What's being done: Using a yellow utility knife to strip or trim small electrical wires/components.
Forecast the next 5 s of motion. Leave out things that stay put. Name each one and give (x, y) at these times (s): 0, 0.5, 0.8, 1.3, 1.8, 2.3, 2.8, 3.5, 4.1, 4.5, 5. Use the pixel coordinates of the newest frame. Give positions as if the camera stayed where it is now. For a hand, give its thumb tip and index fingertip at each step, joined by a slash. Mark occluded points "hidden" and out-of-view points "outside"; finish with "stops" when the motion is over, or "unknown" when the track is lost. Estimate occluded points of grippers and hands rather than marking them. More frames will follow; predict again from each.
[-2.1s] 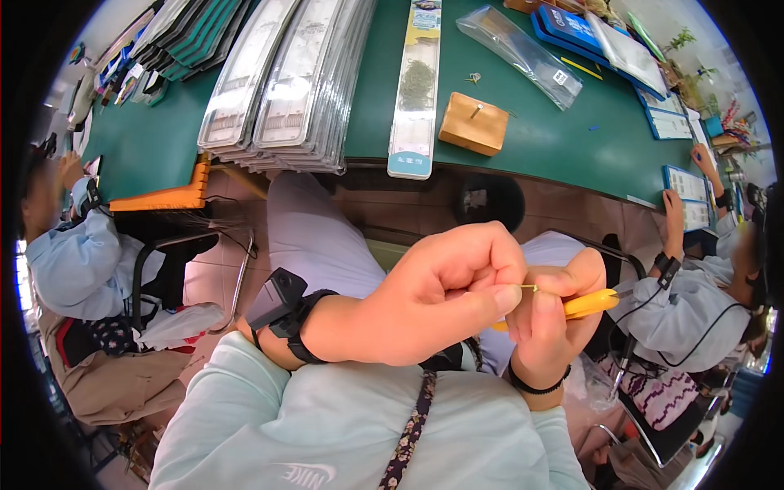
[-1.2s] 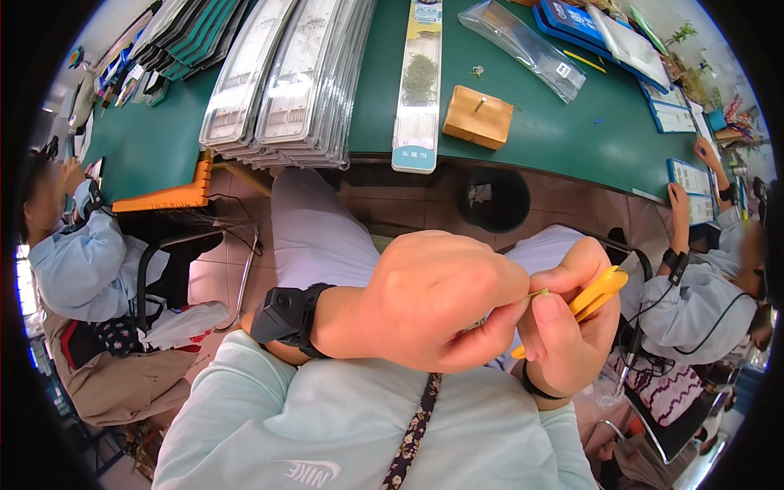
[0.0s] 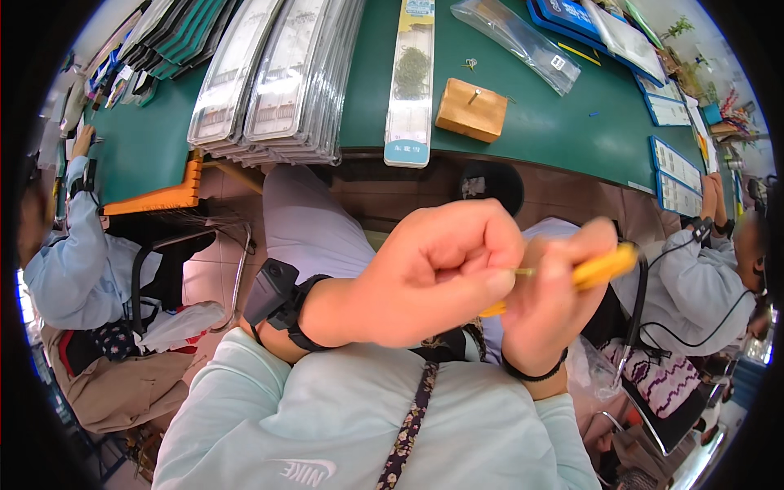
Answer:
yellow utility knife: (594, 271) (593, 301) (592, 311) (595, 308) (597, 302) (592, 322) (598, 292) (590, 299) (594, 292) (606, 311) (595, 295)
small thin metal hook: (522, 272) (520, 293) (532, 300) (534, 303) (537, 304) (533, 292) (532, 287) (528, 295) (528, 290) (529, 306) (514, 294)
left hand: (502, 281)/(495, 273) (491, 313)/(485, 295) (486, 304)/(495, 305) (488, 288)/(506, 292) (490, 292)/(503, 298) (509, 310)/(501, 297) (506, 306)/(497, 299) (508, 316)/(498, 300) (505, 313)/(497, 301) (506, 323)/(496, 311) (491, 313)/(482, 302)
right hand: (520, 263)/(553, 246) (518, 303)/(540, 280) (519, 315)/(535, 293) (523, 315)/(536, 296) (526, 309)/(530, 296) (524, 297)/(552, 275) (543, 278)/(574, 258) (518, 310)/(537, 278) (525, 289)/(544, 269) (540, 309)/(570, 283) (545, 280)/(563, 264)

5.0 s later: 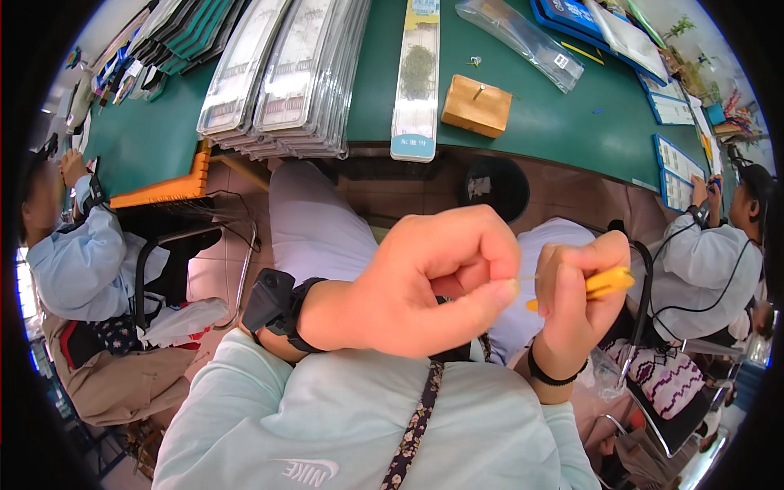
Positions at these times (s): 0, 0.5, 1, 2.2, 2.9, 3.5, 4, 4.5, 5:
yellow utility knife: (600, 284) (535, 227) (517, 191) (512, 184) (523, 179) (522, 179) (522, 187) (568, 322) (536, 373)
small thin metal hook: (519, 279) (439, 102) hidden hidden hidden hidden hidden hidden hidden
left hand: (496, 299)/(488, 288) (431, 110)/(421, 112) (511, 87)/(501, 83) (524, 71)/(507, 65) (411, 213)/(405, 208) (419, 225)/(413, 220) (434, 253)/(427, 252) unknown
right hand: (551, 269)/(568, 253) (527, 227)/(537, 233) (517, 198)/(521, 194) (512, 187)/(515, 186) (517, 179)/(521, 176) (517, 185)/(517, 184) (519, 199)/(523, 192) (559, 325)/(560, 322) (473, 399)/(468, 396)

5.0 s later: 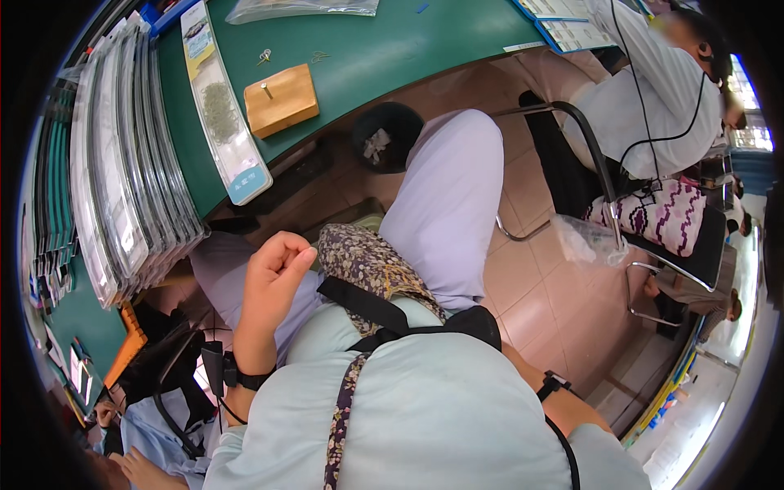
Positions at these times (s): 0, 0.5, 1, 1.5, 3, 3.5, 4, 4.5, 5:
yellow utility knife: (524, 288) (523, 335) (518, 361) (513, 355) (526, 349) (504, 313) (502, 309) (503, 250) (418, 212)
left hand: (310, 255)/(305, 257) (306, 250)/(302, 253) (312, 251)/(308, 253) (320, 249)/(316, 251) (318, 251)/(313, 253) (327, 258)/(322, 262) (347, 257)/(340, 258) (358, 251)/(351, 252) (283, 194)/(313, 206)
right hand: (488, 339)/(482, 339) (505, 333)/(500, 337) (493, 369)/(506, 346) (486, 358)/(502, 350) (504, 354)/(509, 341) (468, 338)/(487, 299) (476, 333)/(483, 304) (483, 264)/(485, 264) (373, 217)/(373, 205)

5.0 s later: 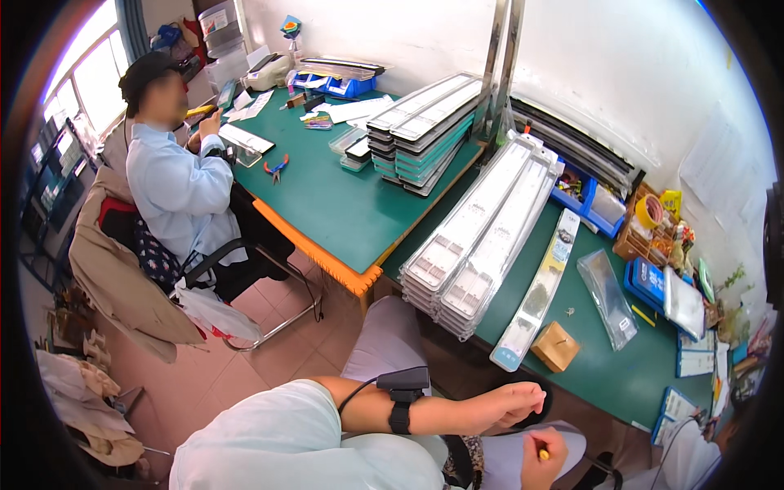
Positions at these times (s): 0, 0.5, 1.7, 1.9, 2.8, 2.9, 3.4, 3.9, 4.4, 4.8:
yellow utility knife: (543, 454) (524, 445) (523, 438) (526, 438) (519, 435) (519, 439) (521, 446) (527, 448) (530, 453) (552, 452)
small thin metal hook: hidden hidden hidden hidden hidden hidden hidden (511, 415) (517, 422) (531, 423)
left hand: (539, 396)/(535, 411) (534, 371)/(537, 395) (525, 372)/(543, 389) (527, 375)/(544, 390) (517, 370)/(537, 387) (518, 370)/(540, 389) (519, 371)/(538, 393) (518, 370)/(538, 393) (514, 368)/(523, 389) (517, 371)/(508, 391)
right hand: (527, 436)/(535, 433) (507, 425)/(523, 411) (511, 417)/(522, 413) (514, 418)/(523, 413) (507, 416)/(516, 408) (508, 417)/(516, 411) (508, 419)/(519, 419) (512, 419)/(524, 420) (518, 426)/(526, 423) (531, 428)/(536, 427)

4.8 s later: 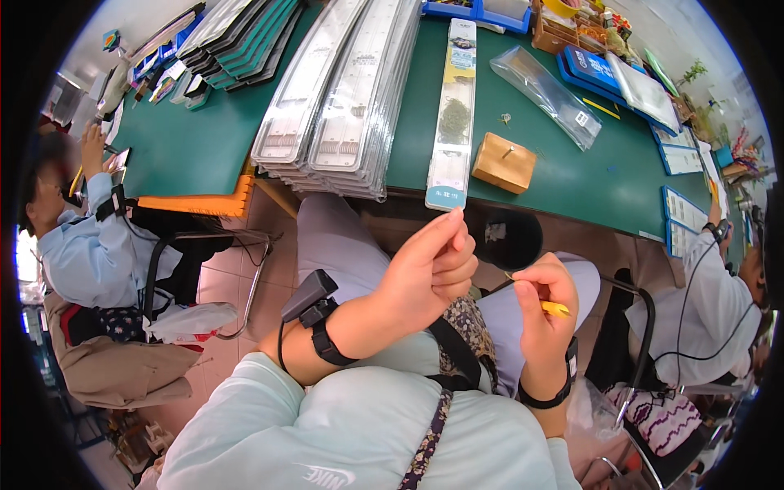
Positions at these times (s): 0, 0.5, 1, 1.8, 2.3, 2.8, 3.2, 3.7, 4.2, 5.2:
yellow utility knife: (554, 309) (550, 304) (562, 277) (536, 224) (512, 203) (512, 194) (514, 191) (517, 190) (516, 194) (598, 258)
small thin metal hook: (508, 276) (504, 285) (516, 260) (502, 173) (507, 180) hidden hidden hidden hidden (560, 256)
left hand: (453, 213)/(454, 245) (494, 293)/(481, 275) (495, 260)/(504, 254) (489, 175)/(491, 169) (491, 182)/(497, 176) (491, 182)/(496, 175) (498, 180)/(501, 174) (504, 179)/(505, 172) (504, 180)/(504, 173) (513, 256)/(547, 233)
right hand: (512, 283)/(517, 279) (506, 288)/(510, 284) (518, 265)/(520, 263) (550, 200)/(526, 207) (510, 206)/(509, 217) (504, 201)/(515, 205) (505, 199)/(517, 202) (508, 200)/(521, 201) (508, 201)/(520, 208) (558, 264)/(568, 248)

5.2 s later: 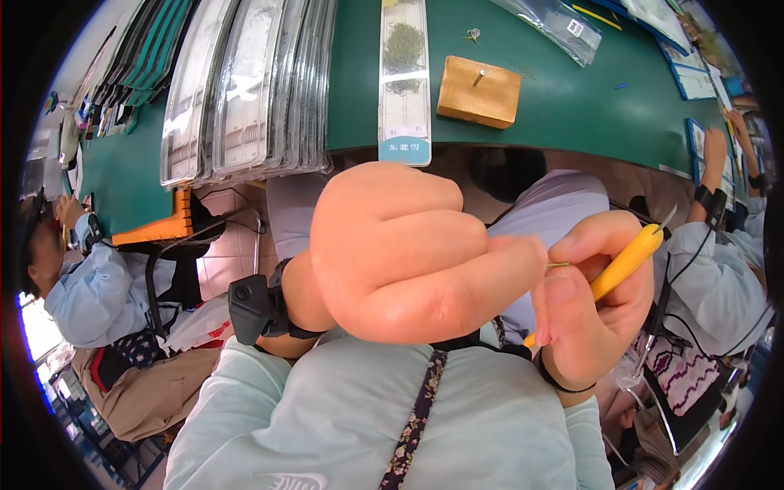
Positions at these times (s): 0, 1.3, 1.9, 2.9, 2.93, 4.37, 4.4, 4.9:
yellow utility knife: (619, 268) (556, 381) (543, 422) (584, 362) (581, 367) (553, 346) (548, 352) (530, 337)
small thin metal hook: (556, 265) (488, 389) (494, 378) (481, 356) (479, 362) (490, 361) stops
left hand: (485, 255)/(530, 241) (464, 396)/(465, 390) (474, 384)/(470, 375) (459, 372)/(459, 357) (455, 376)/(457, 361) (474, 378)/(470, 362) (473, 380)/(470, 363) (465, 376)/(465, 356)
right hand: (554, 274)/(571, 246) (492, 397)/(510, 394) (487, 386)/(508, 390) (543, 324)/(561, 329) (533, 328)/(552, 332) (554, 305)/(557, 298) (545, 310)/(549, 303) (516, 317)/(520, 292)

